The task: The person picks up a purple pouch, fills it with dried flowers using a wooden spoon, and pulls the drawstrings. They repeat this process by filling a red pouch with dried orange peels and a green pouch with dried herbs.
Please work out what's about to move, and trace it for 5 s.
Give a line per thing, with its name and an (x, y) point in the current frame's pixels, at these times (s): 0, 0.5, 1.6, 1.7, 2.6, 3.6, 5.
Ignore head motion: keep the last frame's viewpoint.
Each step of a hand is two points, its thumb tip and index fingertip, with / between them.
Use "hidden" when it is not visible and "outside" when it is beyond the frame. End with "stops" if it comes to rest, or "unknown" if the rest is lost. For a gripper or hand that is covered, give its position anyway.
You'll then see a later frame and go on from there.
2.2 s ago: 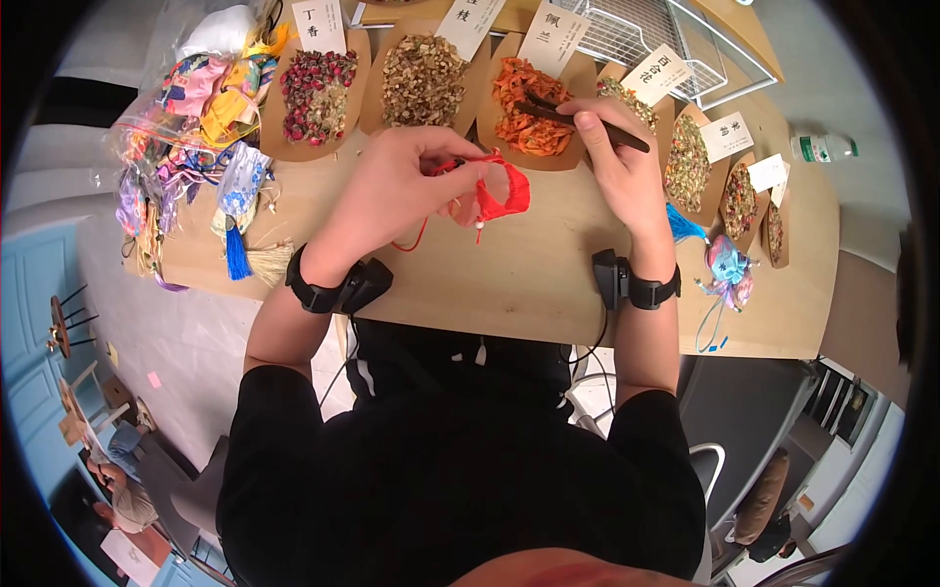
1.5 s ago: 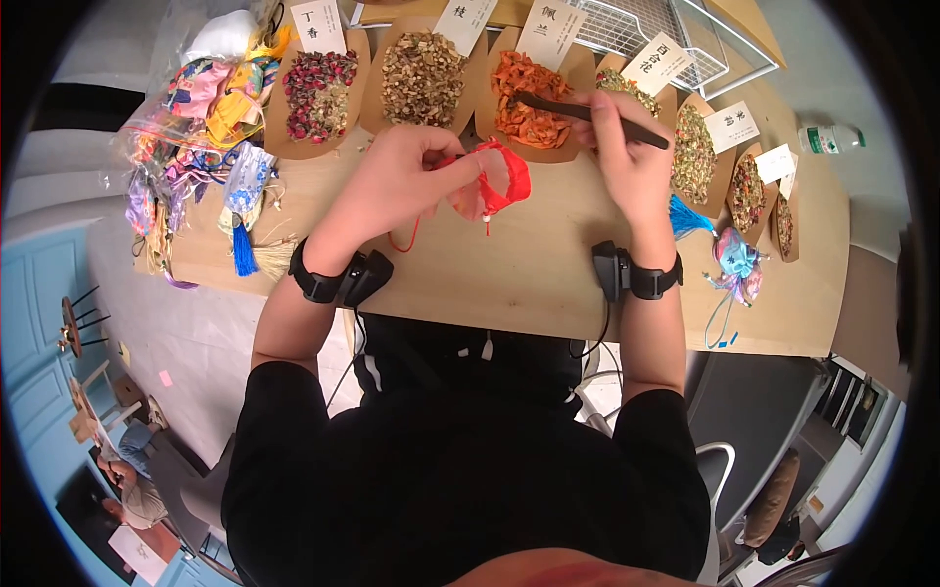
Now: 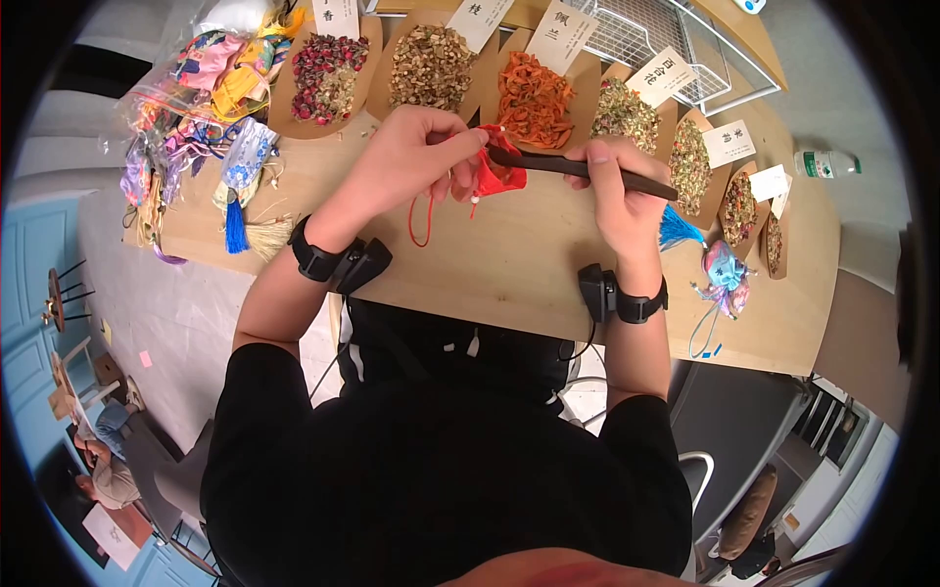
dark wooden tongs: (582, 169) (592, 145) (590, 132) (586, 134) (615, 129) (603, 143) (633, 151)
right hand: (597, 145)/(577, 157) (630, 121)/(591, 135) (583, 116)/(584, 126) (575, 121)/(579, 127) (624, 120)/(613, 114) (605, 132)/(593, 133) (643, 133)/(617, 135)

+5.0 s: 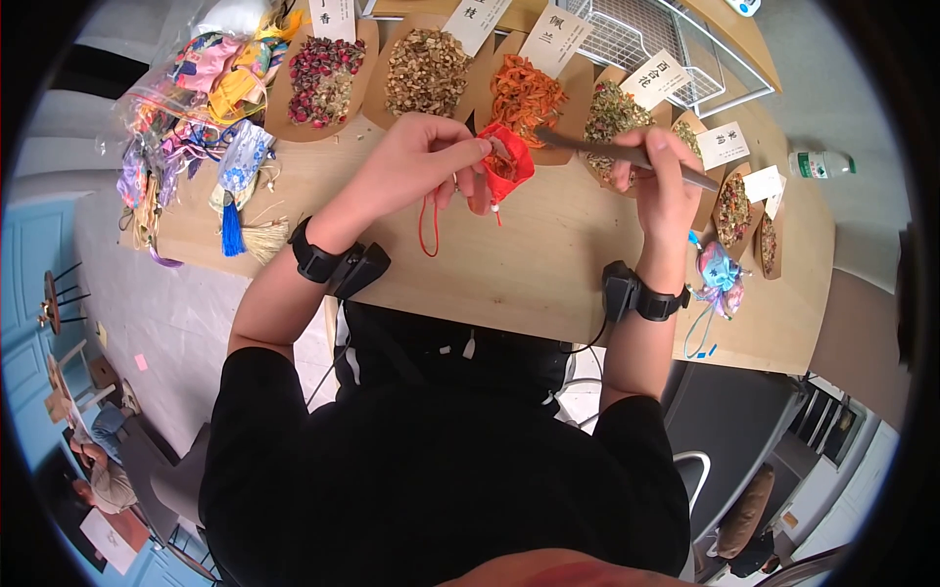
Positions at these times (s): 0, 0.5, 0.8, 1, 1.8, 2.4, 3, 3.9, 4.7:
dark wooden tongs: (627, 154) (565, 137) (578, 137) (601, 133) (583, 127) (608, 129) (612, 138) (577, 127) (624, 136)
right hand: (637, 136)/(611, 138) (559, 129)/(556, 122) (575, 124)/(568, 117) (601, 118)/(591, 113) (571, 123)/(572, 116) (614, 120)/(601, 109) (613, 130)/(601, 127) (572, 116)/(567, 119) (636, 125)/(617, 118)

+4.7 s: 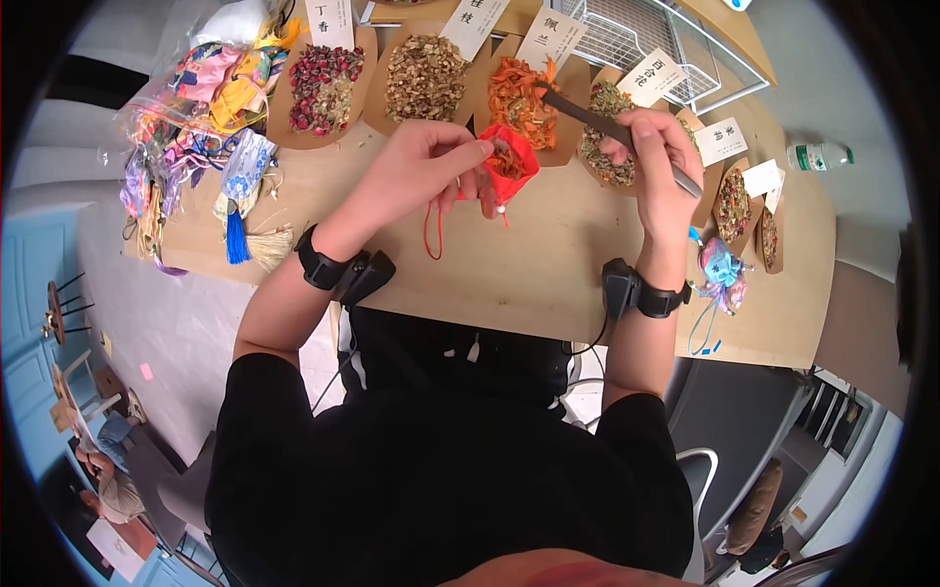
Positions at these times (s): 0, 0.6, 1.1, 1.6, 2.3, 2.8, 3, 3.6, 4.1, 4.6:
dark wooden tongs: (621, 135) (601, 185) (614, 147) (581, 142) (599, 120) (592, 111) (599, 107) (583, 122) (593, 166) (592, 179)
right hand: (633, 124)/(614, 118) (603, 165)/(594, 172) (617, 137)/(604, 136) (576, 136)/(576, 131) (600, 106)/(590, 105) (586, 90)/(579, 95) (600, 85)/(584, 98) (584, 110)/(578, 109) (601, 148)/(586, 149) (594, 158)/(585, 166)

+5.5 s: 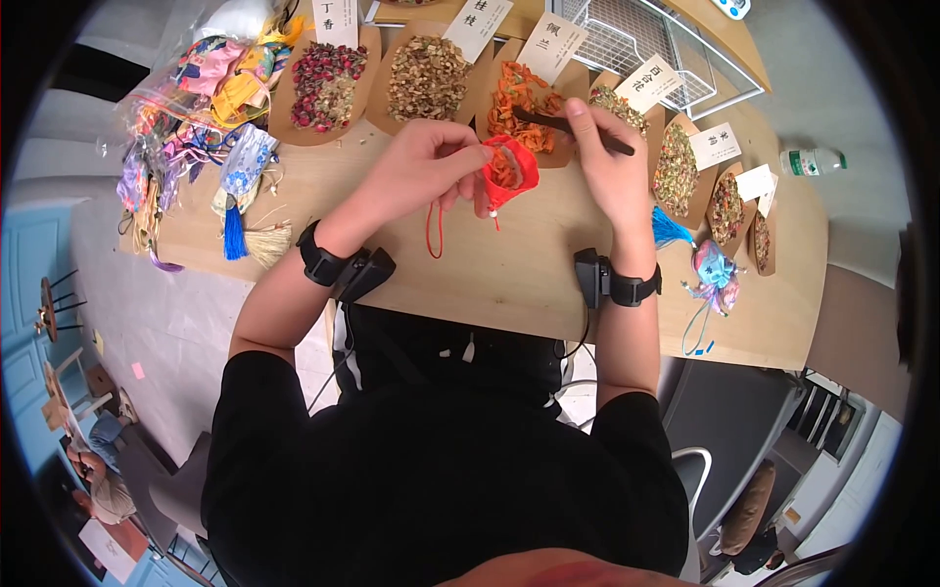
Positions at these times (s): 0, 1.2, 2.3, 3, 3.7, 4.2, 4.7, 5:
dark wooden tongs: (574, 128) (602, 144) (596, 129) (581, 132) (565, 133) (567, 134) (597, 162) (581, 180)
right hand: (572, 107)/(566, 121) (607, 130)/(594, 133) (601, 113)/(588, 119) (583, 118)/(576, 121) (556, 128)/(561, 127) (566, 123)/(563, 120) (615, 144)/(598, 145) (582, 162)/(571, 166)

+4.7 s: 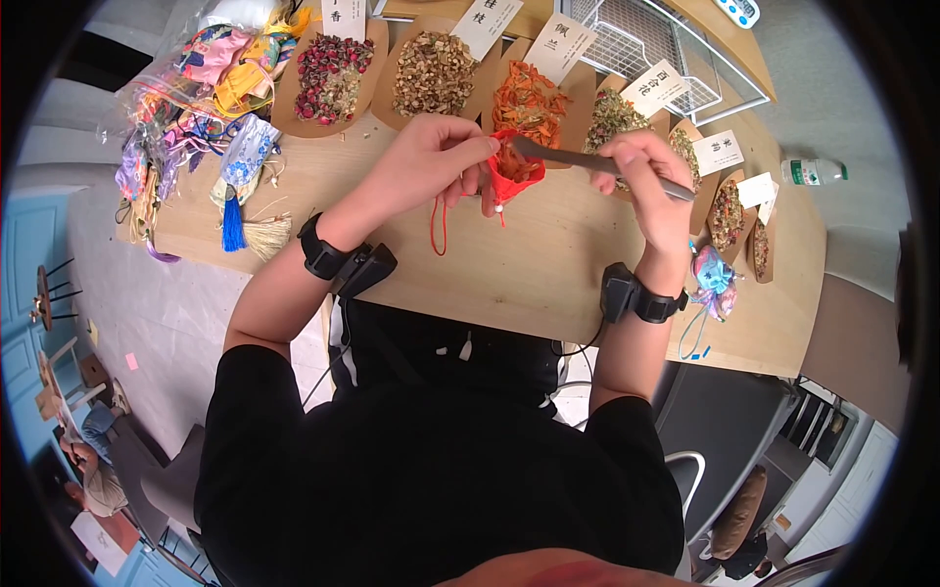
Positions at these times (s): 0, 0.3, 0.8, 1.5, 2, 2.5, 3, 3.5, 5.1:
dark wooden tongs: (604, 164) (588, 182) (599, 133) (599, 121) (564, 122) (581, 115) (559, 116) (584, 116) (565, 142)
right hand: (623, 147)/(605, 148) (589, 164)/(578, 168) (605, 122)/(593, 126) (601, 101)/(589, 111) (562, 112)/(560, 109) (581, 100)/(573, 104) (550, 105)/(553, 103) (587, 104)/(579, 104) (561, 125)/(558, 133)

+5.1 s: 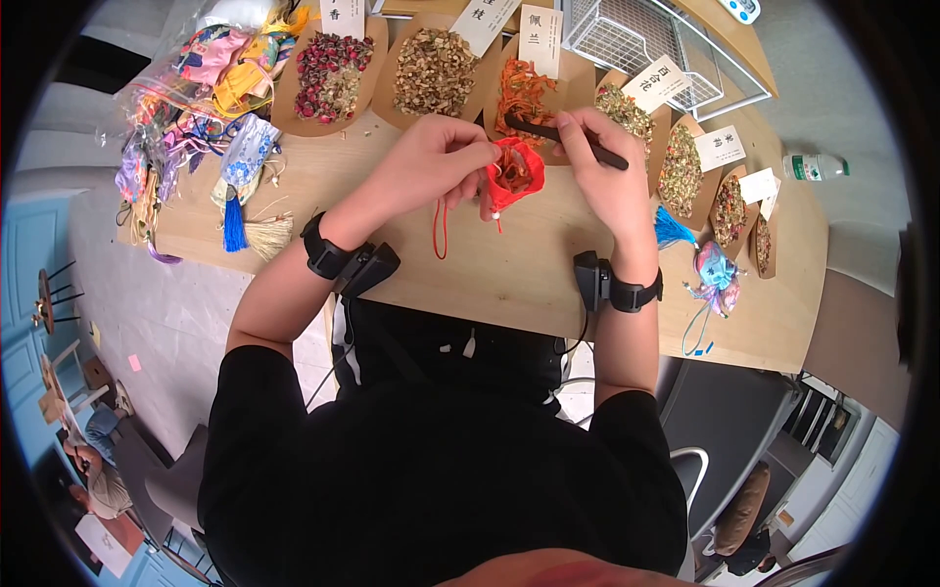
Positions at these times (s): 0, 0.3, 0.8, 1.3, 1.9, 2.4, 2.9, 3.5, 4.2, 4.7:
red drawstring pouch: hidden (515, 171) (516, 167) (516, 172) (515, 171) (516, 171) (517, 168) (518, 165) (479, 288) (402, 255)
dark wooden tongs: (567, 138) (576, 137) (617, 154) (568, 136) (582, 137) (568, 141) (569, 139) (614, 159) (613, 163) (502, 167)
right hand: (562, 121)/(559, 129) (575, 119)/(567, 124) (646, 134)/(614, 140) (555, 128)/(553, 126) (580, 122)/(574, 122) (559, 129)/(555, 131) (562, 127)/(562, 127) (642, 135)/(617, 147) (624, 143)/(605, 147) (491, 155)/(498, 157)

